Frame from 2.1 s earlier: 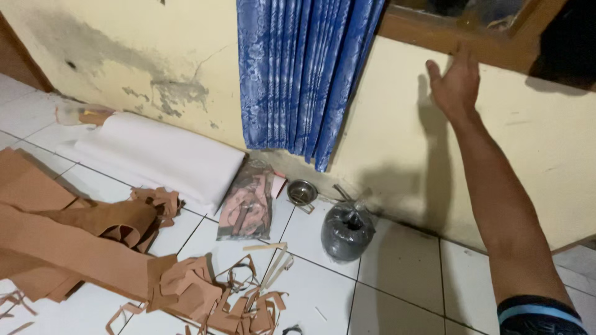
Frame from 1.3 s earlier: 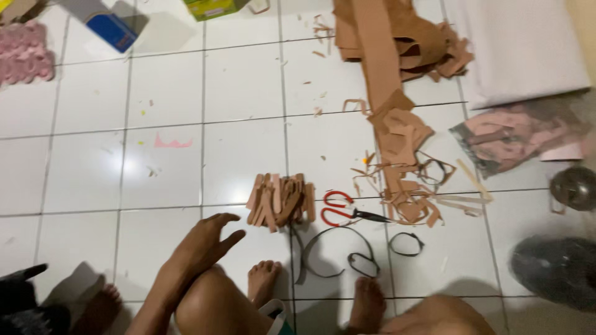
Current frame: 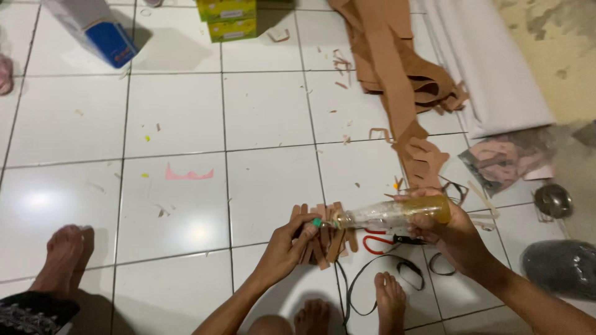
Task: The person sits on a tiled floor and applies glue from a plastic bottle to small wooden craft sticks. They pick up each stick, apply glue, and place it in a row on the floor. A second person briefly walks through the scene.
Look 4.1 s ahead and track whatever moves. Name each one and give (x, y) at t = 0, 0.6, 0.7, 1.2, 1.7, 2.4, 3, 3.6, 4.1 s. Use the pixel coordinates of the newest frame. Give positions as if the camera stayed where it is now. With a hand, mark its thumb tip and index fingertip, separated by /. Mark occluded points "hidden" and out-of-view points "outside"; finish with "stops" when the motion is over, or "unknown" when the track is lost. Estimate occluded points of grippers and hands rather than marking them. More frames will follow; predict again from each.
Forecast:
clear plastic glue bottle: (391, 214) (451, 183) (436, 208) (456, 238) (446, 225) (372, 253) (346, 247) (302, 239) (306, 214)
green bottle cap: (317, 222) (275, 228) (275, 230) (210, 278) stops
left hand: (310, 223)/(315, 218) (278, 228)/(275, 217) (278, 226)/(275, 215) (313, 207)/(310, 192) (342, 226)/(345, 210) (243, 217)/(241, 206) (235, 246)/(229, 235) (230, 255)/(222, 247) (240, 249)/(230, 236)
right hand: (422, 210)/(415, 196) (478, 157)/(461, 166) (452, 184)/(444, 194) (464, 223)/(459, 210) (453, 210)/(456, 185) (389, 241)/(375, 241) (354, 233)/(338, 234) (306, 226)/(300, 228) (299, 219)/(305, 203)

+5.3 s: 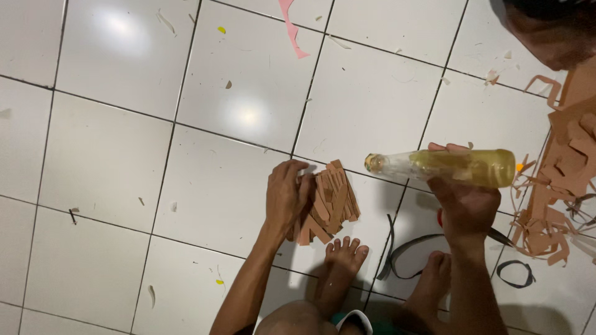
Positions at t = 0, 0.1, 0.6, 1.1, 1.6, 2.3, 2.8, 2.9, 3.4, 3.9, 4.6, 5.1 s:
clear plastic glue bottle: (442, 167) (433, 167) (442, 166) (431, 161) (422, 160) (432, 171) (447, 168) (472, 170) (484, 174) (443, 160) (483, 161) (451, 131)
brown craft stick: hidden hidden (350, 199) (287, 181) (289, 169) (287, 175) (306, 185) (298, 183) (332, 201) (307, 169) (323, 153) (330, 138)
left hand: (310, 176)/(305, 168) (319, 189)/(314, 185) (339, 203)/(335, 199) (301, 192)/(300, 189) (292, 171)/(292, 165) (292, 175)/(294, 183) (307, 186)/(303, 179) (303, 187)/(296, 180) (337, 201)/(329, 191) (317, 171)/(309, 172) (324, 152)/(325, 145) (330, 132)/(335, 129)
right hand: (428, 173)/(447, 148) (421, 174)/(442, 149) (428, 177)/(452, 151) (441, 164)/(434, 149) (403, 171)/(420, 150) (404, 179)/(429, 152) (431, 174)/(448, 155) (460, 172)/(462, 156) (452, 174)/(466, 156) (415, 166)/(435, 144) (446, 152)/(459, 134) (425, 134)/(430, 116)

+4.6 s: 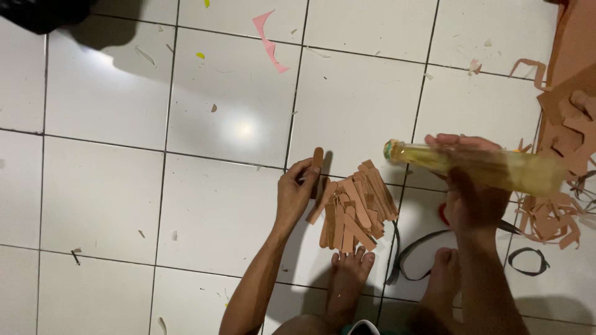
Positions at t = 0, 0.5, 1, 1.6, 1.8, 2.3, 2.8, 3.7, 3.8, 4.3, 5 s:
clear plastic glue bottle: (475, 164) (439, 137) (436, 128) (412, 131) (413, 127) (417, 129) (421, 121) (418, 129) (421, 129) (439, 134) (460, 124)
brown craft stick: (316, 169) (320, 154) (328, 162) (326, 180) (326, 181) (325, 180) (322, 178) (327, 180) (321, 176) (270, 79) (344, 154)
left hand: (316, 168)/(317, 161) (319, 149)/(324, 144) (330, 158)/(329, 146) (327, 176)/(328, 162) (327, 175)/(329, 162) (324, 174)/(326, 162) (320, 172)/(322, 163) (324, 175)/(327, 164) (317, 169)/(321, 164) (277, 72)/(268, 79) (348, 140)/(343, 143)
right hand: (436, 159)/(447, 138) (413, 143)/(416, 123) (421, 128)/(418, 120) (419, 122)/(400, 120) (415, 125)/(400, 116) (402, 124)/(398, 121) (402, 132)/(407, 111) (404, 131)/(398, 126) (406, 132)/(399, 126) (434, 136)/(423, 129) (444, 126)/(441, 114)

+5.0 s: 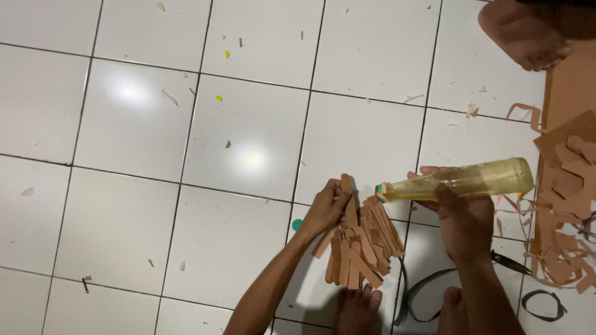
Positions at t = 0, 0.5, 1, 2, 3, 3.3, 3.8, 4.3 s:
clear plastic glue bottle: (456, 182) (431, 191) (435, 186) (421, 218) (479, 245) (482, 251) (495, 246) (468, 236)
brown craft stick: (349, 198) (344, 226) (349, 231) (355, 244) (403, 135) stops
left hand: (353, 187)/(349, 189) (346, 224)/(345, 210) (351, 228)/(351, 212) (358, 233)/(357, 216) (406, 123)/(402, 121) (394, 135)/(391, 128) (372, 251)/(381, 242) (356, 267)/(362, 252)
right hand: (441, 184)/(438, 171) (413, 194)/(412, 182) (432, 182)/(418, 180) (389, 214)/(393, 204) (475, 241)/(469, 238) (480, 244)/(473, 242) (503, 242)/(483, 233) (473, 233)/(461, 228)

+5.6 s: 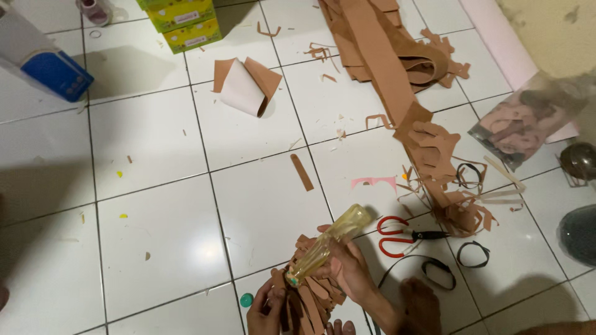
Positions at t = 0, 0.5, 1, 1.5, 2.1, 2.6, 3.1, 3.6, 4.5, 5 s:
clear plastic glue bottle: (330, 243) (358, 212) (454, 147) (457, 130) (428, 163) (337, 249) (334, 252) (337, 224) (393, 238) (376, 233)
brown craft stick: (280, 290) (283, 292) (279, 292) (276, 295) (281, 288) (290, 279) (293, 286) (297, 267) (289, 177) (289, 177)
left hand: (282, 291)/(278, 280) (287, 290)/(284, 284) (284, 287)/(281, 281) (278, 292)/(275, 284) (279, 288)/(278, 281) (287, 279)/(288, 265) (291, 284)/(290, 269) (292, 271)/(292, 259) (277, 213)/(271, 209) (298, 295)/(292, 284)
right hand: (332, 240)/(321, 233) (369, 202)/(353, 198) (478, 129)/(451, 128) (487, 119)/(456, 120) (449, 140)/(423, 143) (315, 262)/(312, 249) (312, 261)/(310, 248) (320, 234)/(322, 226) (393, 235)/(386, 239) (380, 229)/(367, 228)

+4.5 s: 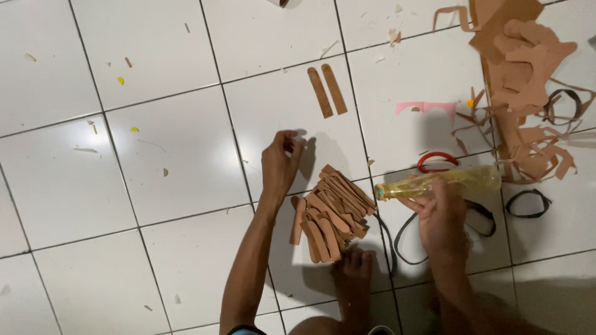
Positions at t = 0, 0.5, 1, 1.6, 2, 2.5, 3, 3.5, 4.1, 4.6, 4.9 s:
clear plastic glue bottle: (440, 183) (420, 180) (404, 182) (401, 188) (403, 186) (396, 186) (398, 185) (424, 178) (442, 170) (404, 173) (388, 180)
brown craft stick: hidden hidden hidden hidden hidden hidden hidden hidden (341, 179) (326, 200) (321, 208)
left hand: (302, 141)/(296, 134) (319, 230)/(313, 219) (329, 240)/(309, 231) (320, 251)/(322, 238) (317, 248)/(311, 234) (297, 226)/(289, 221) (293, 217)/(282, 216) (323, 178)/(322, 169) (344, 190)/(339, 176) (326, 195)/(319, 176) (325, 203)/(324, 192)
right hand: (440, 181)/(429, 183) (427, 177)/(409, 171) (409, 179)/(393, 178) (405, 184)/(388, 183) (408, 183)/(390, 182) (404, 183)/(386, 183) (406, 181)/(387, 180) (434, 172)/(419, 164) (457, 162)/(434, 153) (394, 178)/(392, 162) (365, 190)/(373, 169)

